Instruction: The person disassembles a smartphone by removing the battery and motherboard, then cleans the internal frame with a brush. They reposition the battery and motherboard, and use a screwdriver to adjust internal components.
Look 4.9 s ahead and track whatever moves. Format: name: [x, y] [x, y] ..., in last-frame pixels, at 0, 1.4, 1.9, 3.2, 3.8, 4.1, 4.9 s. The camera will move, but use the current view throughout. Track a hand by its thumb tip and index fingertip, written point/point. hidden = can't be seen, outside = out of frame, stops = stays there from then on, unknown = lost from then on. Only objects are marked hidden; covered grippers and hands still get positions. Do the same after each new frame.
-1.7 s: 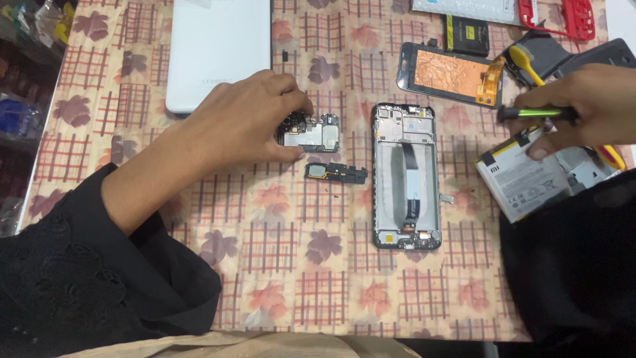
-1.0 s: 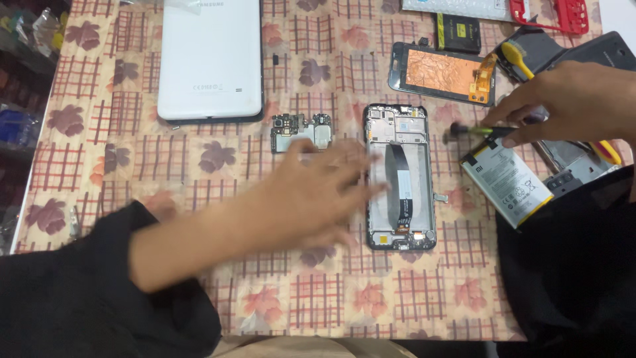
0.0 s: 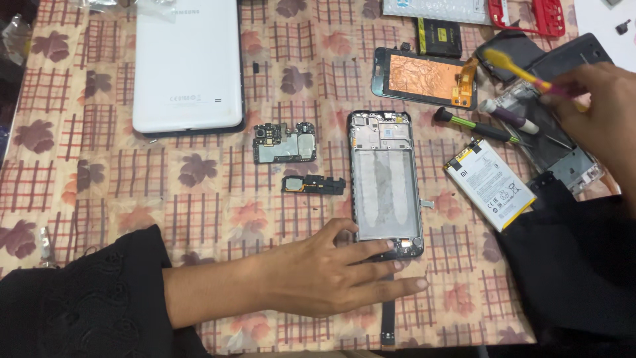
yellow and pink toothbrush: [547, 87] [447, 135] [477, 131] [467, 153] [445, 159] [436, 162] [444, 159]
left hand: [379, 309]/[417, 283] [377, 300]/[390, 285] stops
right hand: [545, 99]/[556, 87] [480, 162]/[455, 135] [509, 147]/[497, 132] [496, 173]/[482, 156] [473, 181]/[455, 162] [468, 180]/[448, 166] [475, 185]/[453, 170]

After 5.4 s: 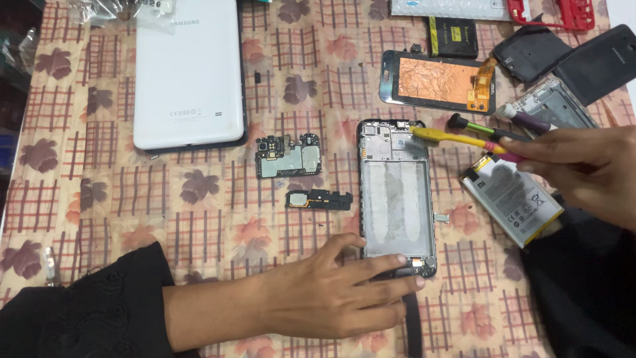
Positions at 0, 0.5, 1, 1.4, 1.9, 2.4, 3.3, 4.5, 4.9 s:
yellow and pink toothbrush: [489, 146] [442, 226] [446, 175] [451, 198] [486, 231] [466, 238] [456, 249] [416, 269] [401, 283]
black ribbon flex cable: [412, 316] [406, 316] [402, 318] [403, 317] [401, 318] [401, 317] [399, 205] [402, 204] [403, 201]
small charging circuit board: [417, 266] [417, 266] [417, 266] [417, 266] [417, 266] [417, 266] [417, 266] [402, 265] [398, 270]
left hand: [389, 326]/[395, 310] [380, 304]/[384, 292] [378, 301]/[371, 292] [377, 300]/[377, 293] [373, 301]/[381, 291] [374, 301]/[382, 292] [365, 288]/[392, 241] [372, 289]/[397, 250] [369, 294]/[393, 246]
right hand: [528, 170]/[511, 159] [484, 234]/[474, 236] [489, 203]/[465, 184] [498, 209]/[472, 209] [526, 234]/[497, 226] [514, 245]/[482, 233] [514, 247]/[489, 244] [422, 290]/[416, 253] [412, 288]/[415, 255]

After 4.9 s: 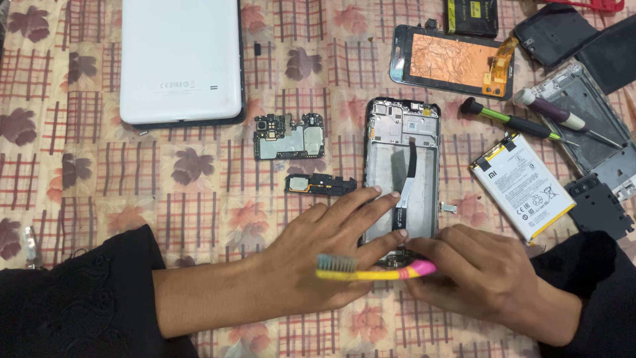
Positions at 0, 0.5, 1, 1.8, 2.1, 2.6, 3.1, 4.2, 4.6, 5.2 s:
yellow and pink toothbrush: [402, 272] [410, 292] [486, 253] [493, 240] [506, 156] [495, 145] stops
black ribbon flex cable: [407, 188] [416, 210] [406, 195] stops
small charging circuit board: [399, 259] [400, 257] [373, 220] [389, 235] [388, 234] [396, 238] [402, 242] [410, 246] stops
left hand: [368, 282]/[395, 234] [383, 277]/[383, 254] [359, 205]/[356, 206] [373, 224]/[370, 217] [374, 227]/[371, 220] [385, 248]/[388, 239] [383, 250]/[389, 239] [374, 262]/[385, 253] [375, 266]/[386, 257] [375, 267]/[384, 258]
right hand: [412, 277]/[418, 244] [411, 274]/[413, 254] [514, 252]/[485, 248] [518, 239]/[496, 234] [526, 166]/[506, 152] [454, 220]/[445, 212] [437, 254]/[423, 240] [441, 252]/[433, 235] [443, 250]/[434, 232] [448, 256]/[439, 246]

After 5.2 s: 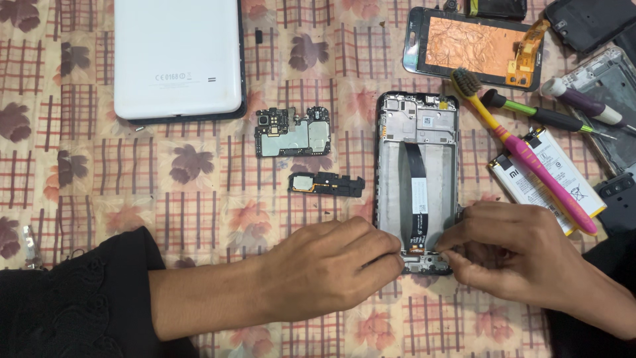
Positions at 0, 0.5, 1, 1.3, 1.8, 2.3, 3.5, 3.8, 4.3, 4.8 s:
open smartphone frame: [416, 182] [416, 182] [416, 182] [416, 182] [416, 182] [405, 192] stops
small charging circuit board: [418, 251] [418, 251] [409, 258] [406, 259] [413, 269] [404, 276] [410, 274] [409, 273] [414, 273] [419, 277]
left hand: [380, 271]/[389, 263] [381, 273]/[389, 262] [372, 270]/[387, 256] [374, 275]/[389, 267] [387, 278]/[405, 270] [388, 292]/[424, 241] [373, 290]/[385, 274] [373, 290]/[377, 282] [374, 294]/[386, 283] [380, 290]/[389, 277]
right hand: [455, 259]/[447, 248] [456, 264]/[450, 255] [518, 159]/[535, 134] [508, 150]/[521, 134] [439, 262]/[447, 255] [422, 291]/[428, 284] [440, 281]/[454, 284] [444, 282]/[452, 284] [446, 284]/[448, 281] [449, 304]/[459, 291]

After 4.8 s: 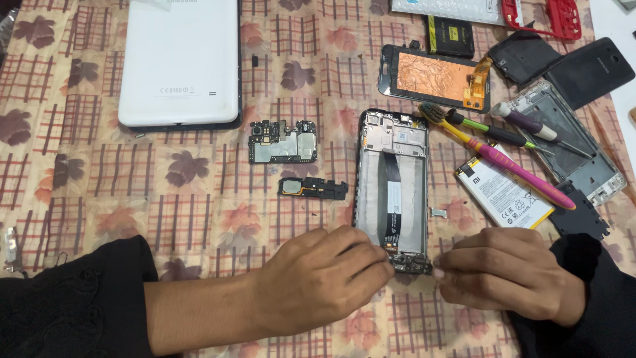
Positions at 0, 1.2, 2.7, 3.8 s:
right hand: [437, 289]/[446, 274] [423, 273]/[432, 271] [419, 254]/[422, 252] [428, 262]/[413, 252]

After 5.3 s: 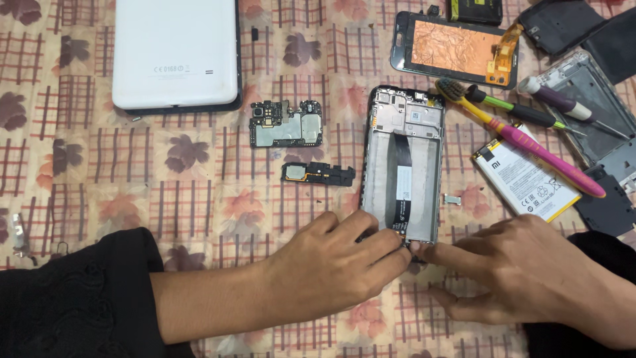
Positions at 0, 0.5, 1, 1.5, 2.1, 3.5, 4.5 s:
black loudspeaker module: [318, 174] [318, 174] [318, 174] [329, 184] [399, 197] [395, 262] [403, 262]
open smartphone frame: [401, 172] [405, 181] [404, 197] [404, 194] [401, 192] [403, 184] [404, 184]
black ribbon flex cable: [403, 183] [403, 183] [403, 183] [418, 200] [405, 194] stops
small charging circuit board: [415, 251] [418, 258] [413, 269] [413, 269] [413, 269] hidden hidden
left hand: [379, 267]/[396, 249] [379, 278]/[392, 258] [388, 244]/[408, 229] [318, 203]/[325, 156] [377, 199]/[380, 188] [376, 288]/[382, 249] [365, 265]/[350, 264]
right hand: [446, 300]/[430, 253] [444, 252]/[431, 243] [431, 251]/[431, 206] [439, 257]/[429, 226] [436, 235]/[436, 210] [424, 291]/[419, 260] [441, 282]/[423, 267]

